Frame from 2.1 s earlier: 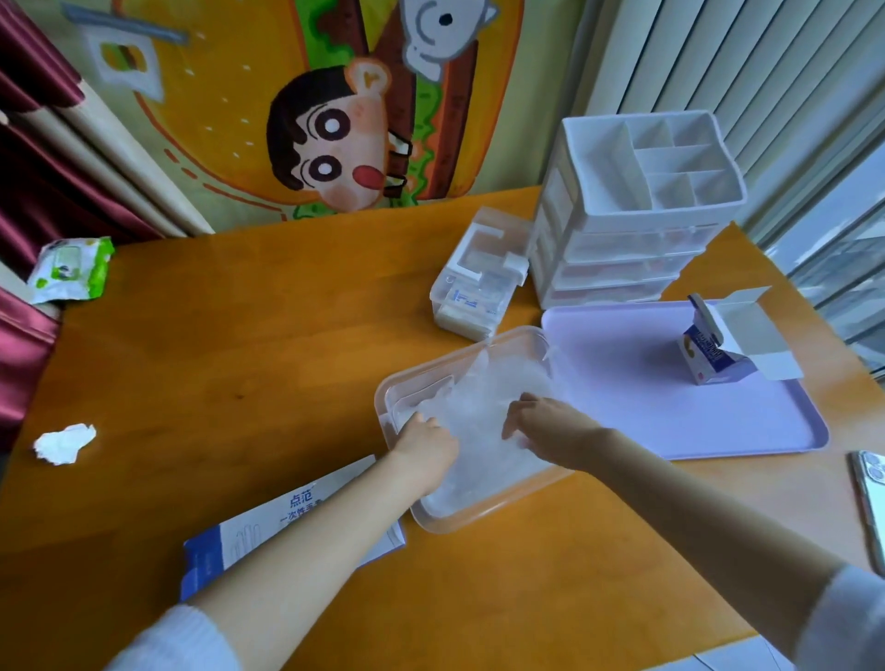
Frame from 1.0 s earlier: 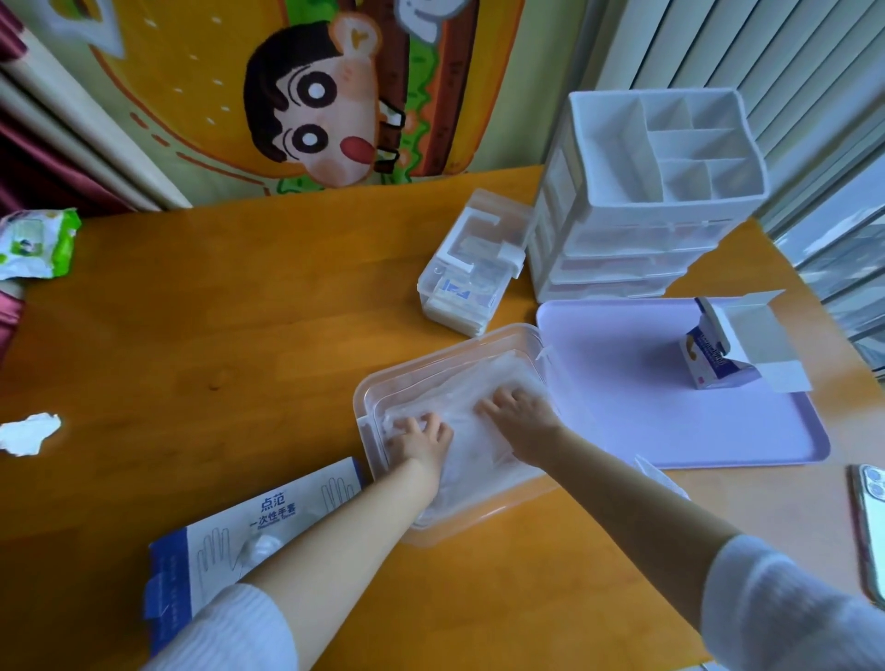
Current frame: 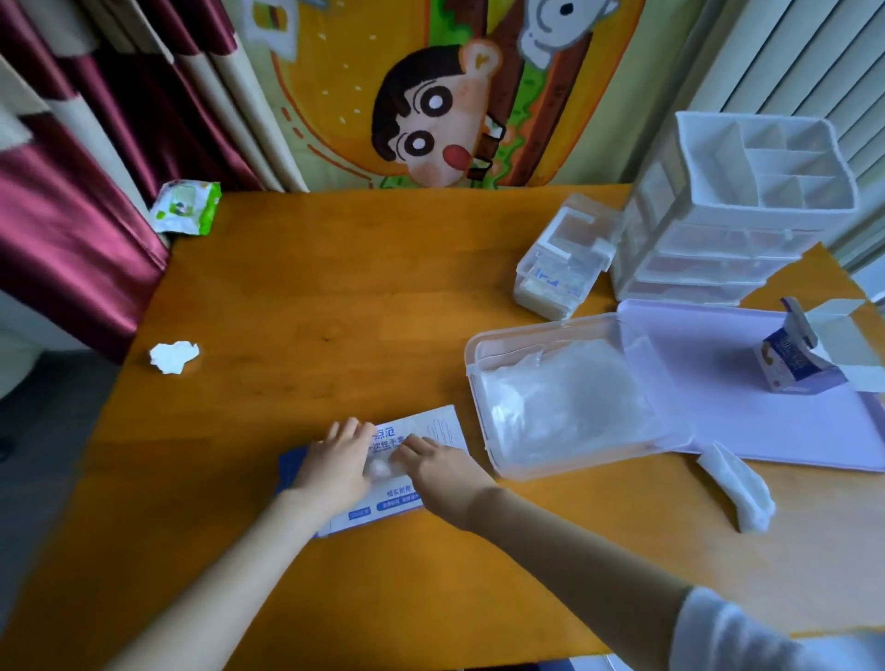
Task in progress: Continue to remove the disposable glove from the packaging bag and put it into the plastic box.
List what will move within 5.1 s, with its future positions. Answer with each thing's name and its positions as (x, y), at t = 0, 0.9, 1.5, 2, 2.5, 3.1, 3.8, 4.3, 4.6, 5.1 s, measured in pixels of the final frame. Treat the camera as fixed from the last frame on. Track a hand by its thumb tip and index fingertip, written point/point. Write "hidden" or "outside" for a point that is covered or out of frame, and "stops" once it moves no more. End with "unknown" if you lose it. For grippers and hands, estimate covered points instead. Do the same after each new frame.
clear disposable glove: (383, 463) (386, 461) (399, 455) (423, 402) (461, 397) (485, 372) (554, 435) (615, 301) (576, 350) (555, 381)
left hand: (369, 457)/(379, 426) (378, 502)/(380, 428) (377, 501)/(379, 428) (379, 502)/(377, 430) (485, 402)/(473, 355) (467, 377)/(474, 375) (548, 382)/(555, 358) (562, 276)/(564, 281) (534, 390)/(551, 398) (503, 436)/(527, 421)
right hand: (425, 466)/(398, 449) (419, 451)/(400, 444) (413, 430)/(418, 430) (478, 337)/(476, 340) (465, 368)/(465, 368) (511, 342)/(521, 371) (540, 364)/(551, 344) (668, 266)/(656, 266) (614, 383)/(606, 388) (568, 420)/(566, 407)

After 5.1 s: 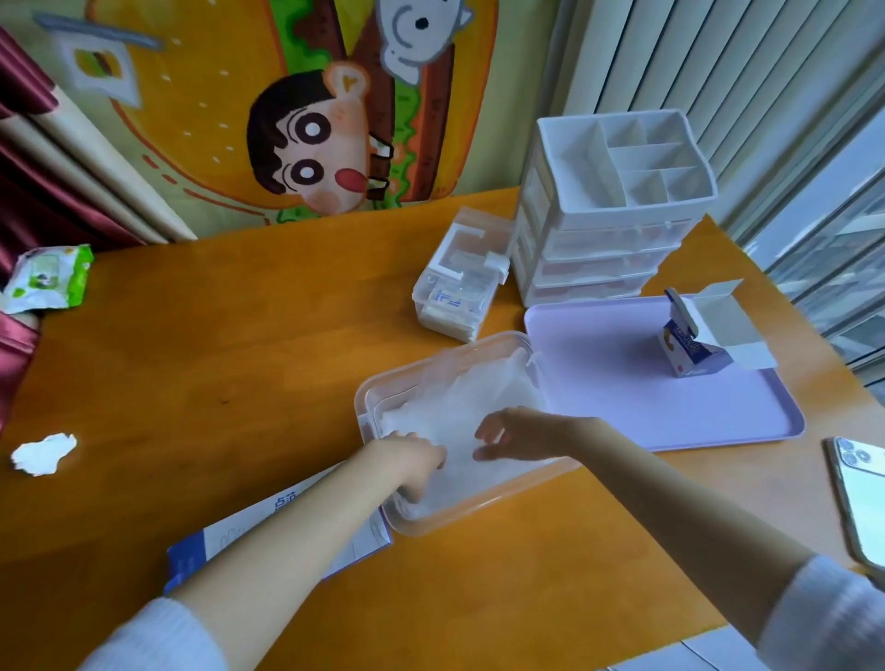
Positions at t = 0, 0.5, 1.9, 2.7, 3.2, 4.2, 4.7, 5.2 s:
blue and white glove box: (256, 523) (256, 523) (256, 523) (270, 562) (275, 554) (272, 558) (282, 546) (283, 551)
clear disposable glove: (463, 408) (466, 417) (491, 412) (491, 412) (491, 412) (491, 412) (491, 412) hidden
clear disposable glove: hidden hidden hidden (297, 548) (307, 525) (306, 537) (309, 529) (328, 467)
left hand: (409, 482)/(439, 456) (446, 467)/(450, 408) (374, 419)/(387, 392) (301, 580)/(295, 511) (299, 554)/(289, 511) (287, 531)/(265, 557) (304, 529)/(312, 525) (296, 520)/(304, 513)
right hand: (473, 452)/(476, 434) (481, 438)/(464, 422) (428, 442)/(398, 424) (307, 530)/(314, 512) (334, 498)/(329, 487) (341, 520)/(327, 531) (342, 505)/(329, 517) (355, 406)/(357, 418)

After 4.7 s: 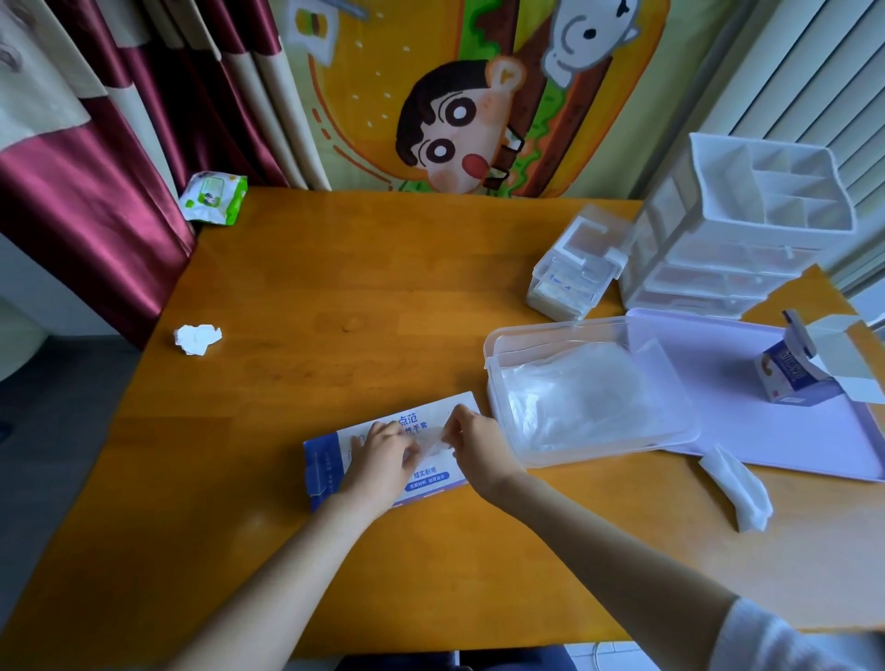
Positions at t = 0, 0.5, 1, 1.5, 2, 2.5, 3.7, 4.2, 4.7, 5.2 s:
clear disposable glove: (430, 443) (478, 383) (473, 419) (485, 393) (540, 358) (596, 312) (564, 400) (556, 403) (558, 405) (578, 395)
left hand: (418, 446)/(420, 447) (418, 433)/(421, 432) (487, 360)/(478, 372) (453, 369)/(458, 370) (539, 337)/(548, 312) (562, 277)/(559, 277) (532, 385)/(547, 367) (517, 421)/(522, 379) (507, 425)/(520, 379) (496, 367)/(515, 352)
right hand: (460, 430)/(450, 437) (512, 337)/(515, 345) (493, 350)/(494, 339) (527, 347)/(531, 352) (560, 300)/(546, 301) (624, 300)/(641, 298) (575, 375)/(566, 370) (586, 417)/(570, 362) (597, 422)/(577, 370) (551, 372)/(534, 349)

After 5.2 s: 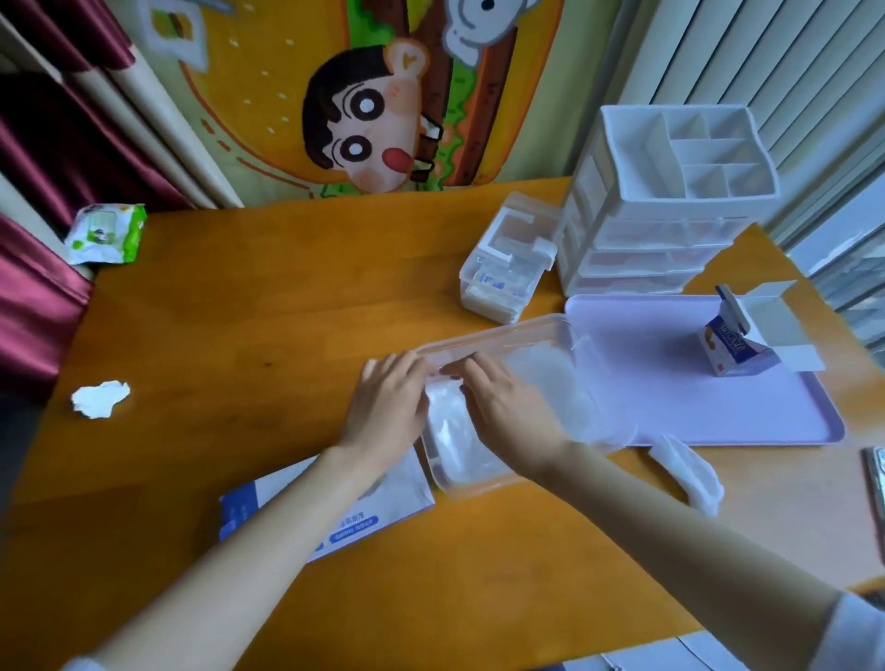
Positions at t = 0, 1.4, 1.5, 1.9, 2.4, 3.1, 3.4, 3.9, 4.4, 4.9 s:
blue and white glove box: (339, 515) (329, 509) (328, 513) (329, 510) (327, 497) (341, 504) stops
clear disposable glove: hidden (340, 504) (344, 499) (354, 491) (354, 487) (366, 450) (388, 455) (426, 451) (405, 407) (461, 414)
left hand: (416, 395)/(434, 378) (349, 515)/(347, 476) (347, 496)/(348, 477) (346, 480)/(334, 491) (342, 486)/(350, 475) (362, 513)/(348, 482) (387, 455)/(356, 396) (393, 439)/(374, 446) (392, 404)/(401, 407) (386, 376)/(365, 345)
right hand: (471, 396)/(447, 376) (357, 469)/(358, 463) (360, 467)/(360, 469) (380, 467)/(382, 472) (374, 480)/(368, 461) (418, 364)/(436, 373) (397, 404)/(416, 398) (443, 399)/(457, 381) (419, 406)/(446, 428) (514, 367)/(509, 380)

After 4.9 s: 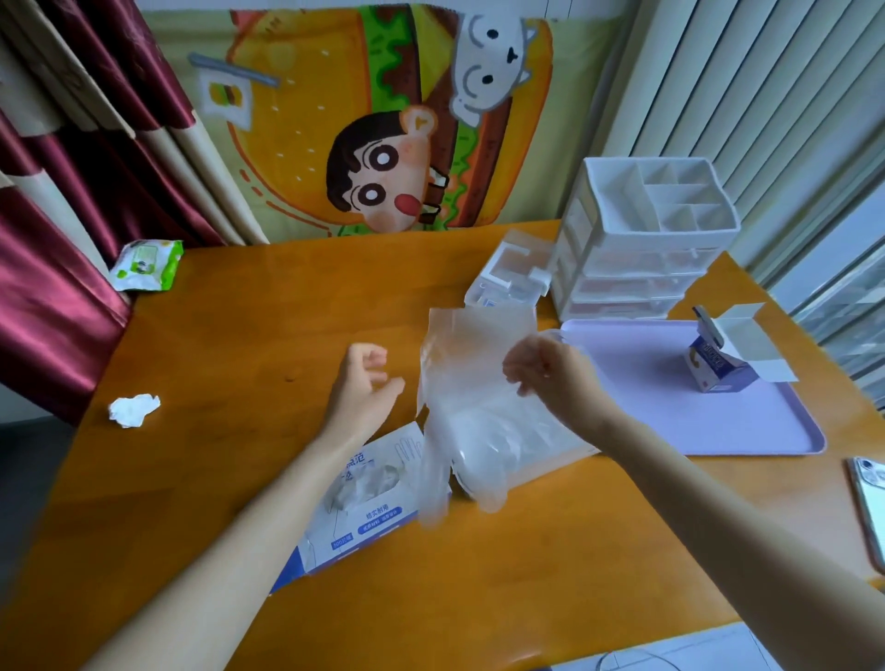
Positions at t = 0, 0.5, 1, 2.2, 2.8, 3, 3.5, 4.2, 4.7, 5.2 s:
clear disposable glove: (470, 401) (504, 410) (540, 291) (509, 420) (510, 423) (512, 418) (515, 416) (515, 416) hidden hidden
clear disposable glove: hidden hidden hidden hidden hidden hidden (381, 473) (364, 481) (392, 417) (420, 420)
left hand: (403, 375)/(385, 349) (484, 350)/(485, 353) (493, 306)/(500, 303) (474, 454)/(487, 413) (459, 462)/(485, 414) (471, 441)/(487, 414) (367, 456)/(371, 436) (360, 507)/(358, 466) (360, 509)/(361, 469) (444, 407)/(430, 385)
right hand: (515, 365)/(511, 373) (525, 399)/(522, 382) (588, 313)/(581, 316) (527, 428)/(514, 385) (540, 439)/(527, 391) (537, 406)/(531, 393) (415, 478)/(385, 450) (394, 459)/(388, 459) (444, 360)/(442, 368) (425, 393)/(427, 395)

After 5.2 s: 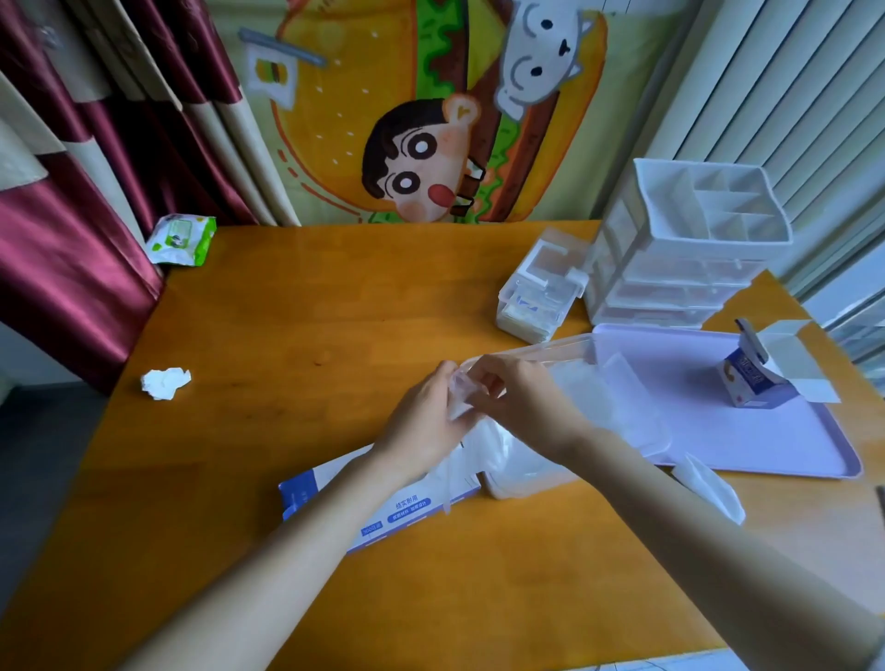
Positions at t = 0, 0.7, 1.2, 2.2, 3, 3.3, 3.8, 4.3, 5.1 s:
clear disposable glove: (463, 415) (500, 410) (534, 462) (568, 358) (555, 411) (540, 425) (537, 427) (542, 419) (542, 419)
left hand: (486, 403)/(472, 381) (450, 395)/(446, 406) (526, 429)/(528, 346) (510, 394)/(528, 392) (520, 412)/(527, 388) (516, 461)/(521, 399) (495, 473)/(520, 405) (513, 382)/(522, 369) (392, 520)/(377, 449)
right hand: (468, 388)/(471, 390) (516, 382)/(533, 365) (516, 414)/(489, 383) (615, 399)/(597, 399) (558, 397)/(542, 384) (560, 440)/(543, 386) (565, 440)/(541, 386) (530, 374)/(522, 365) (389, 497)/(392, 476)

